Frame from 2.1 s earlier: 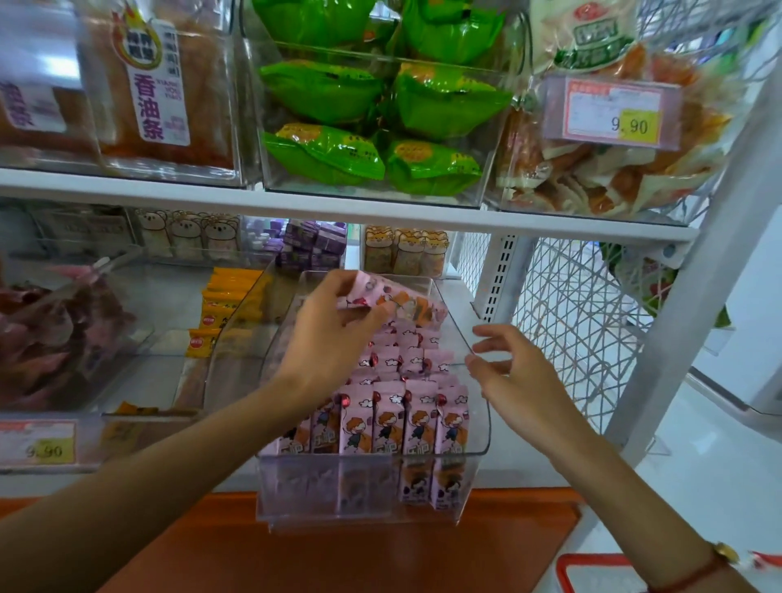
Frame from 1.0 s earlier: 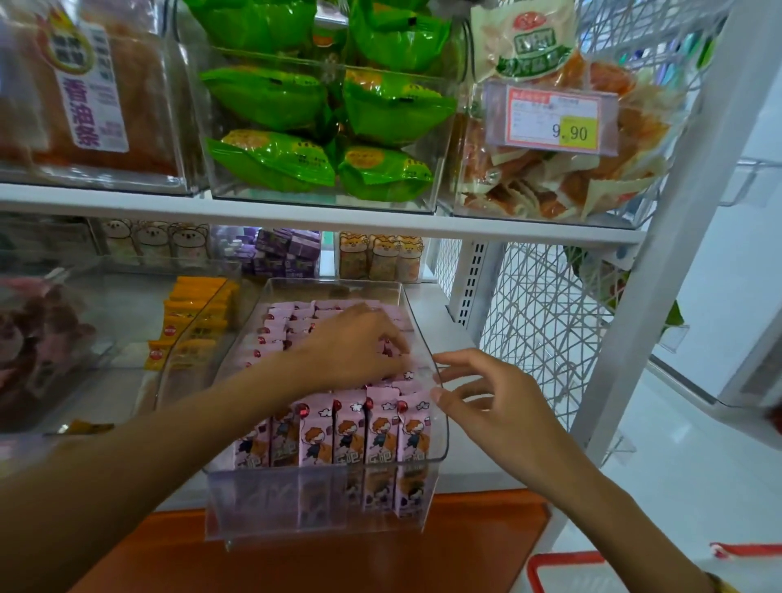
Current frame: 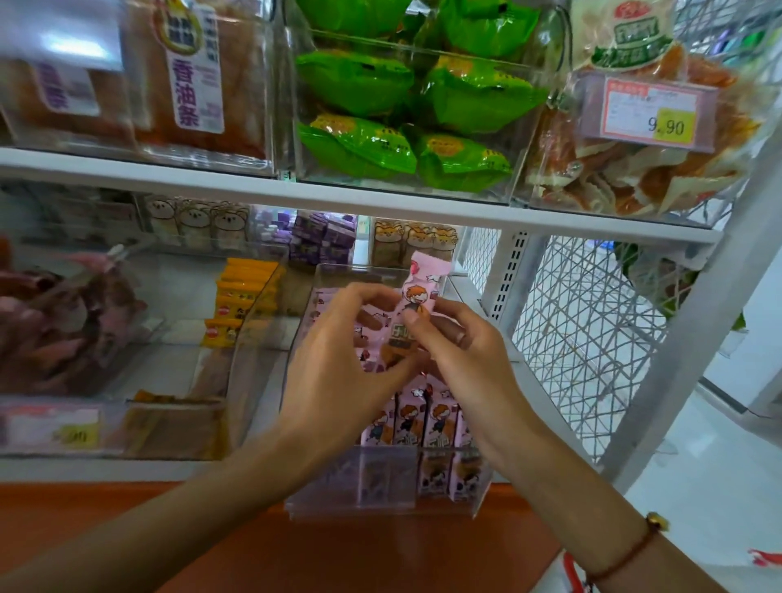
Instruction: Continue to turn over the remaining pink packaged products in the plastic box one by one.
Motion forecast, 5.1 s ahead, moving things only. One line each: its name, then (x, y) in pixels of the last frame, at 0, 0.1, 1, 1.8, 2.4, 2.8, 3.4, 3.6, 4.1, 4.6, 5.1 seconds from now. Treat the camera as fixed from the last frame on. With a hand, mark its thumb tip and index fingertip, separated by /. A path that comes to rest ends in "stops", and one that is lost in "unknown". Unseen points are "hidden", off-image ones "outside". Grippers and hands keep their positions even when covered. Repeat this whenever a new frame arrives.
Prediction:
pink cartoon snack pack: (415, 300) (414, 299) (413, 337) (420, 337) (396, 306) (394, 305) (423, 314) (425, 340) (452, 352) hidden hidden
left hand: (431, 351)/(408, 294) (430, 348)/(407, 296) (416, 324)/(429, 342) (409, 355)/(419, 306) (380, 297)/(375, 279) (375, 280)/(374, 280) (407, 315)/(401, 288) (418, 339)/(418, 295) (463, 358)/(455, 343) (475, 371)/(466, 363) (432, 271)/(436, 274)
right hand: (403, 309)/(414, 293) (402, 308)/(412, 290) (422, 314)/(422, 302) (424, 376)/(426, 323) (415, 333)/(410, 305) (431, 327)/(418, 311) (474, 327)/(478, 294) (482, 362)/(482, 328) (488, 379)/(488, 335) (501, 374)/(499, 364) (449, 335)/(455, 277)

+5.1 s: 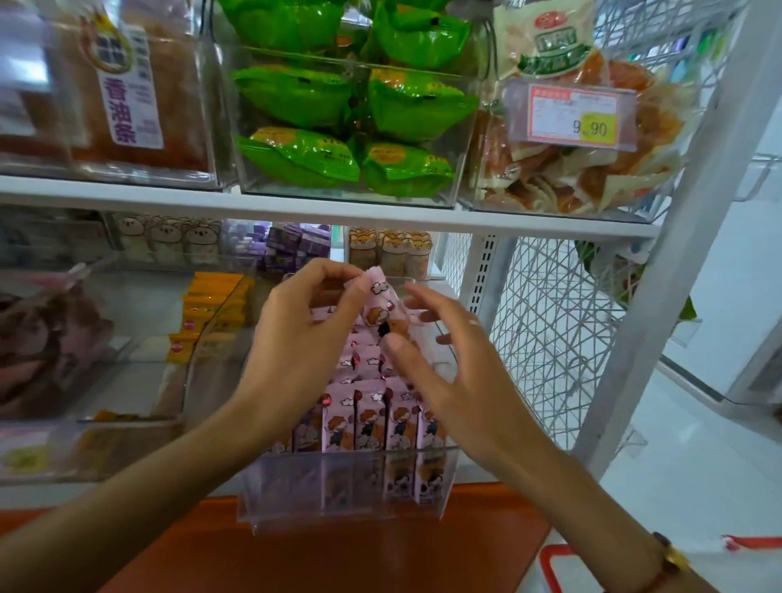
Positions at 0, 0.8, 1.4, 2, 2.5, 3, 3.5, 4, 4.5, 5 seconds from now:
pink cartoon snack pack: (386, 312) (351, 311) (345, 329) (372, 349) (360, 326) (346, 299) (347, 321) (486, 303) (434, 332) (418, 373)
left hand: (371, 274)/(377, 277) (357, 340)/(344, 297) (351, 345)/(346, 300) (362, 320)/(360, 307) (361, 351)/(358, 297) (350, 319)/(338, 290) (365, 321)/(347, 297) (420, 389)/(434, 354) (427, 405)/(431, 373) (404, 390)/(417, 361)
right hand: (388, 336)/(400, 279) (362, 321)/(346, 302) (355, 354)/(356, 323) (372, 330)/(368, 321) (369, 347)/(374, 301) (353, 350)/(363, 291) (348, 358)/(363, 311) (461, 317)/(471, 305) (422, 347)/(436, 297) (414, 373)/(410, 360)

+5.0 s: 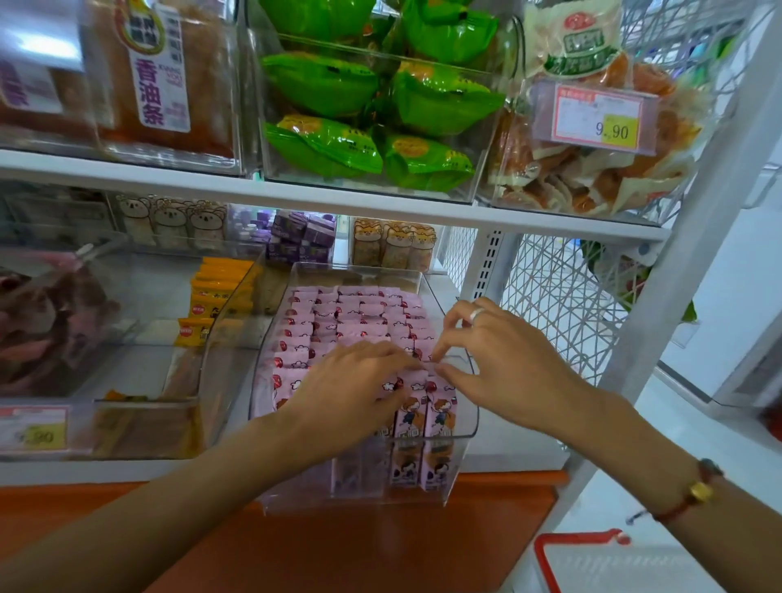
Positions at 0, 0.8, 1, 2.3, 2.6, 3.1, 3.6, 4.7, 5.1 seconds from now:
pink cartoon snack pack: (439, 434) (410, 304) (382, 317) (387, 304) (400, 337) (389, 329) (377, 313) (439, 399) (434, 433)
left hand: (416, 380)/(428, 352) (396, 311)/(405, 288) (392, 346)/(379, 307) (375, 327)/(382, 277) (389, 325)/(403, 333) (384, 319)/(395, 325) (384, 319)/(375, 295) (415, 394)/(419, 367) (404, 391)/(417, 351)
right hand: (426, 364)/(422, 351) (411, 267)/(414, 260) (387, 290)/(384, 287) (394, 329)/(401, 272) (405, 306)/(403, 291) (397, 307)/(386, 293) (377, 362)/(397, 284) (424, 382)/(421, 342) (414, 391)/(402, 375)

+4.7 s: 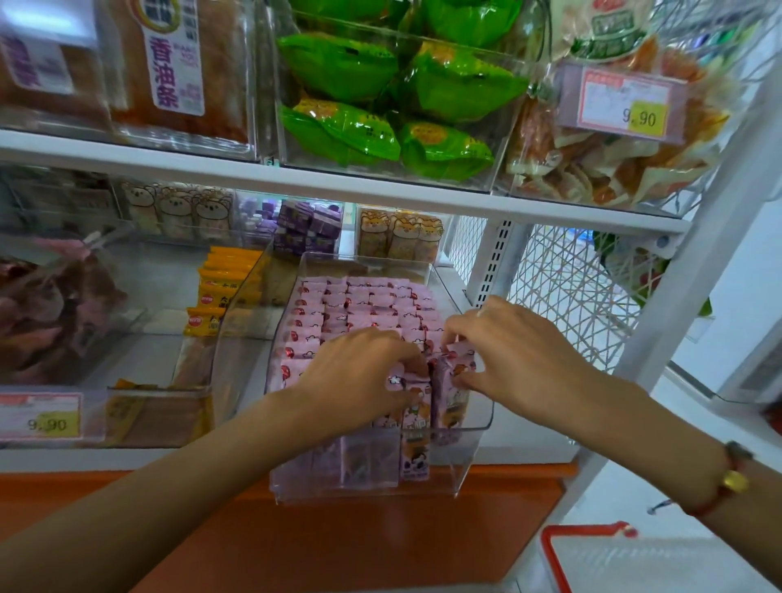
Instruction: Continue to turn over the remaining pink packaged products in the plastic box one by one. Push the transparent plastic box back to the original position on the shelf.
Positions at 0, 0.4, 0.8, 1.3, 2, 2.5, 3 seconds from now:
clear plastic box of pink snack packs: (373, 383) (373, 383) (373, 383) (373, 383) (383, 371) (389, 346) (384, 352)
pink cartoon snack pack: (453, 391) (449, 425) (456, 427) stops
left hand: (427, 386)/(431, 359) (418, 383)/(431, 343) (381, 394)/(379, 354) (392, 353)/(380, 320) (300, 307)/(312, 325) (314, 297)/(320, 313) (306, 320)/(321, 317)
right hand: (437, 374)/(434, 334) (428, 383)/(415, 367) (378, 397)/(372, 362) (392, 368)/(385, 334) (466, 331)/(458, 320) (465, 316)/(467, 298) (405, 425)/(402, 397)

